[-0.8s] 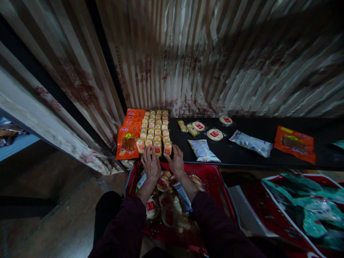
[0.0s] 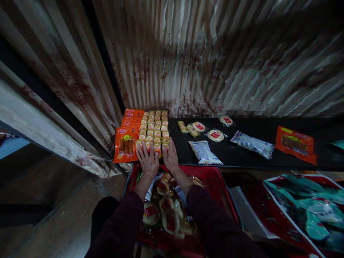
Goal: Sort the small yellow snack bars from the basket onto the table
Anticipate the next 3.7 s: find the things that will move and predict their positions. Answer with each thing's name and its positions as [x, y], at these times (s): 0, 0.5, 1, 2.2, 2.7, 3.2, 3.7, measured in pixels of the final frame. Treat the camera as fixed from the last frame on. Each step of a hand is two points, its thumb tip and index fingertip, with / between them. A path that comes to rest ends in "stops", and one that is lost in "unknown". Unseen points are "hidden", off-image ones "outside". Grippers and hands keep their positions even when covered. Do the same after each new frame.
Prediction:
right hand: [164, 148]/[169, 138] [164, 146]/[167, 137] [164, 145]/[167, 138] [164, 146]/[171, 138] [168, 149]/[172, 141] [170, 177]/[170, 167] [164, 206]/[159, 197]

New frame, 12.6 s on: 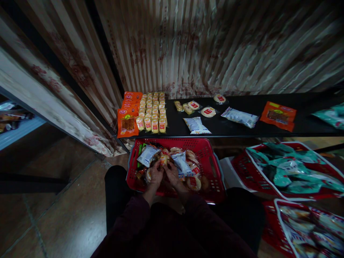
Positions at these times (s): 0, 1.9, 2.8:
small yellow snack bar with red label: [164, 160] [167, 147] [171, 132]
left hand: [163, 167]/[162, 160] [165, 153]/[165, 149] [168, 138]/[169, 134]
right hand: [165, 164]/[164, 163] [169, 152]/[169, 147] [173, 137]/[173, 133]

